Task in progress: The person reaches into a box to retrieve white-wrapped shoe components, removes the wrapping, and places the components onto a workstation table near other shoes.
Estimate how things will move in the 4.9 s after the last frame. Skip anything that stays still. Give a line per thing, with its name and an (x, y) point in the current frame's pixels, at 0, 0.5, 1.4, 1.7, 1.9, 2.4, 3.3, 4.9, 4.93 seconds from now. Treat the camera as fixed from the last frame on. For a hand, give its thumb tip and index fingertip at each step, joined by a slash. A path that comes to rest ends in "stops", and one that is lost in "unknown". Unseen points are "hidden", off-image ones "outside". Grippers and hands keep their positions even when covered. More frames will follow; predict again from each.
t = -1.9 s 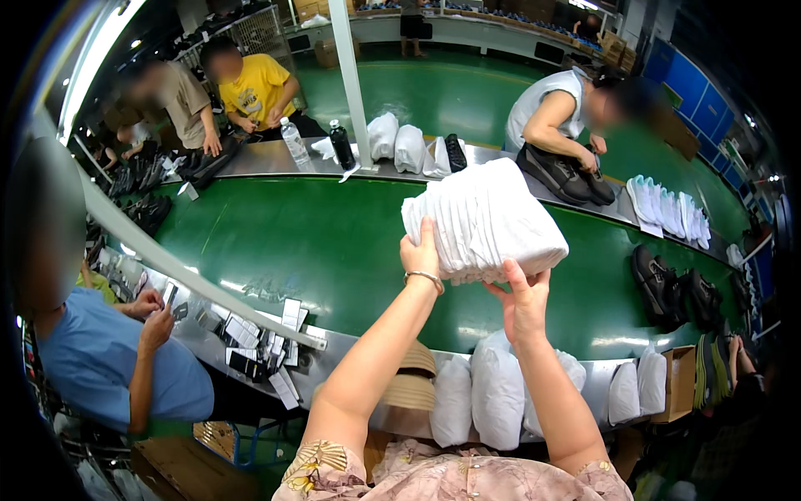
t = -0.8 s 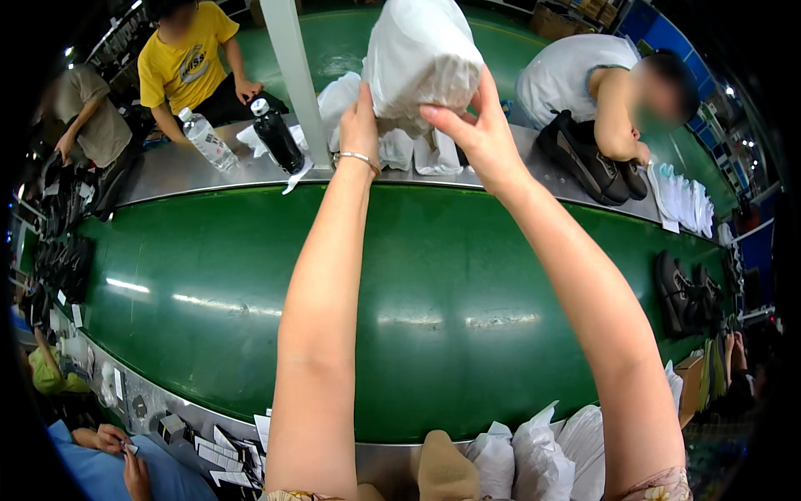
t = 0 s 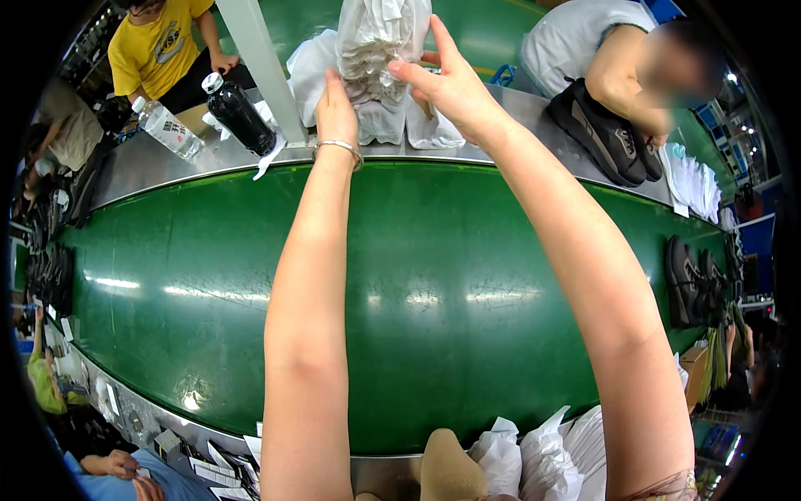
bunch of tan cardboard shoe inserts: (451, 467) (451, 467) (451, 467) (426, 473) (436, 459) (406, 495) outside stops
wide stack of white paper shoe stuffers: (588, 451) (588, 451) (588, 451) (588, 451) (588, 451) (588, 451) (588, 451) (608, 483) (612, 488)
long stack of white paper shoe stuffers: (549, 460) (549, 460) (549, 460) (549, 460) (549, 460) (549, 460) (546, 473) (505, 483) (505, 483)
left hand: (327, 68)/(349, 70) (327, 77)/(337, 80) (562, 324)/(471, 222) (476, 423)/(452, 385) (443, 443)/(435, 409) (411, 494)/(386, 481) (344, 474)/(302, 452) (577, 445)/(579, 433) (582, 452)/(583, 440)
right hand: (393, 72)/(438, 24) (415, 87)/(446, 29) (643, 359)/(647, 316) (664, 442)/(670, 417) (663, 466)/(668, 449) outside/(438, 485) outside/(584, 480) outside/(608, 480) outside/(611, 486)

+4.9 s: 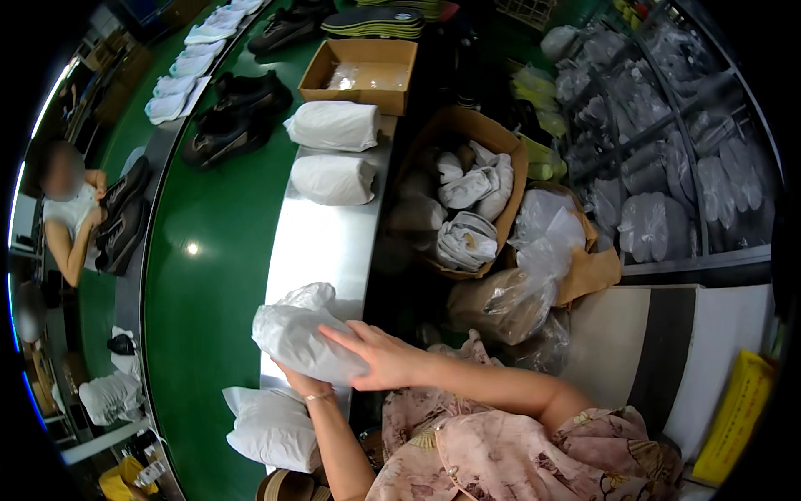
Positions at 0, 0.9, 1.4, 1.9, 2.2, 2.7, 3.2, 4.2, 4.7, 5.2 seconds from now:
wide stack of white paper shoe stuffers: (307, 338) (470, 198) (474, 179) stops
small stack of white paper shoe stuffers: (333, 179) (333, 179) (333, 179) (333, 179) (333, 179) (324, 178) (302, 200) (339, 172) (351, 183) (336, 183)
black and brown sneaker: (225, 142) (225, 142) (225, 142) (225, 142) (225, 142) (225, 142) (225, 142) (206, 167) (229, 198) (227, 206)
left hand: (276, 347)/(288, 324) (443, 207)/(451, 216) (422, 305)/(414, 304) (408, 395)/(402, 399) (413, 395)/(408, 399) (412, 382)/(408, 385) (282, 204)/(289, 202) (247, 136)/(240, 157) (273, 188)/(255, 201) (269, 191)/(254, 202)
right hand: (356, 377)/(328, 322) (496, 219)/(496, 188) (509, 222)/(515, 201) (520, 261)/(518, 241) (378, 170)/(360, 133) (350, 199)/(356, 162) (324, 216)/(337, 183) (359, 183)/(369, 152) (372, 204)/(383, 173) (359, 200)/(370, 164)

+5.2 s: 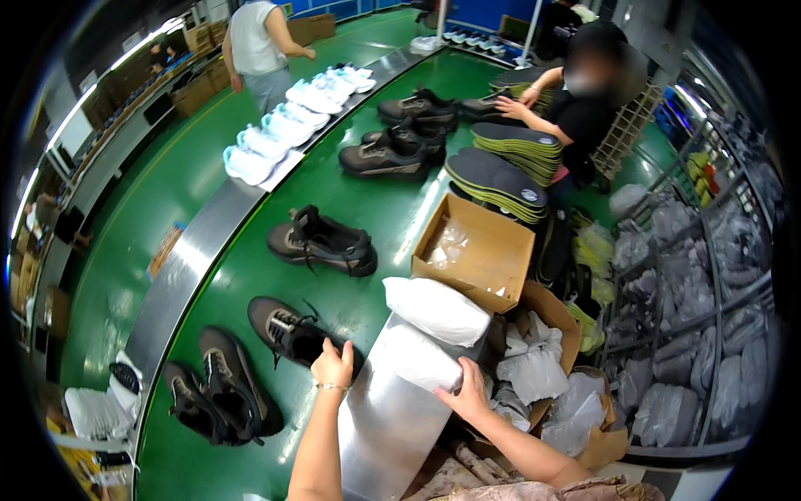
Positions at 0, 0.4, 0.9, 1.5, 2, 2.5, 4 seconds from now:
black and brown sneaker: (300, 336) (304, 335) (288, 334) (286, 349) (291, 352) stops
left hand: (351, 342)/(329, 341) (360, 344)/(335, 339) (360, 357)/(356, 361) (288, 356)/(277, 344) (278, 342)/(279, 338) (290, 347)/(278, 336) (288, 350)/(277, 337)
right hand: (442, 389)/(464, 360) (383, 380)/(383, 366) (315, 343)/(298, 323) (299, 349)/(288, 341) (283, 328)/(288, 334) stops

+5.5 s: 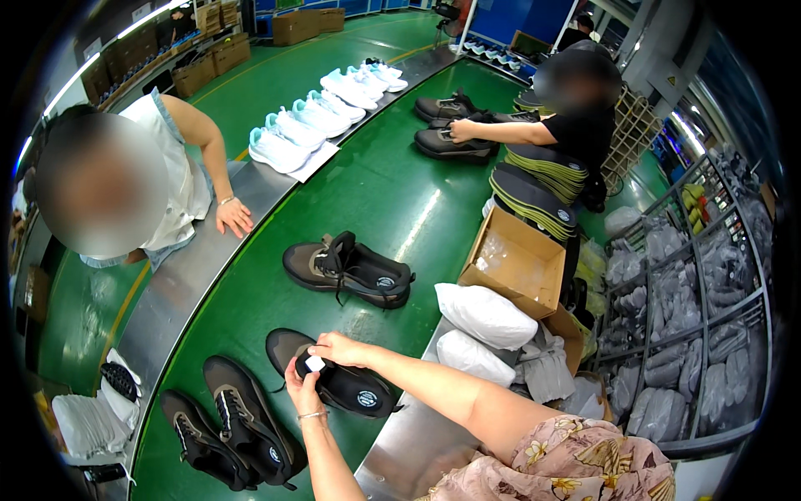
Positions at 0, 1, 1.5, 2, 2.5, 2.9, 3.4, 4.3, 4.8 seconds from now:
black and brown sneaker: (329, 373) (333, 373) (345, 308) (322, 369) stops
black and brown sneaker: (347, 269) (347, 269) (347, 269) (347, 269) (347, 269) (347, 269) (347, 269) (317, 293) (322, 302)
white paper shoe stuffer: hidden hidden hidden outside outside outside (430, 299) (337, 302) (322, 308)
left hand: (314, 375)/(297, 356) (341, 382)/(314, 387) outside outside outside outside/(312, 486) (361, 309)/(343, 305) (314, 293)/(295, 276) (310, 297)/(305, 291)
right hand: (309, 350)/(318, 355) (320, 350)/(319, 352) (340, 278)/(337, 267) outside outside (375, 474)/(361, 470) (453, 327)/(471, 295) (361, 311)/(357, 288) (333, 315)/(331, 299)

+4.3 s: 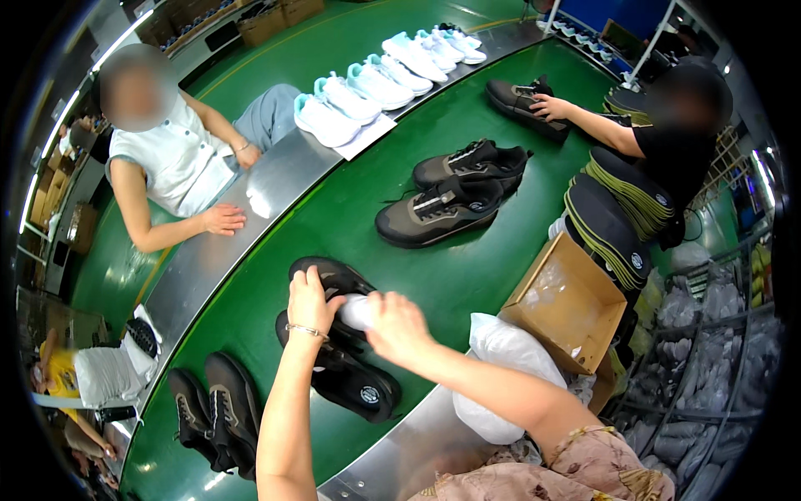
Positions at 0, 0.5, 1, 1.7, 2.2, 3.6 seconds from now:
black and brown sneaker: (340, 294) (346, 300) (349, 294) (326, 340) stops
left hand: (337, 293)/(319, 273) (332, 297)/(328, 289) (334, 289)/(330, 281) outside outside outside
right hand: (382, 325)/(382, 301) (355, 318)/(356, 301) (354, 309)/(354, 299) outside outside outside

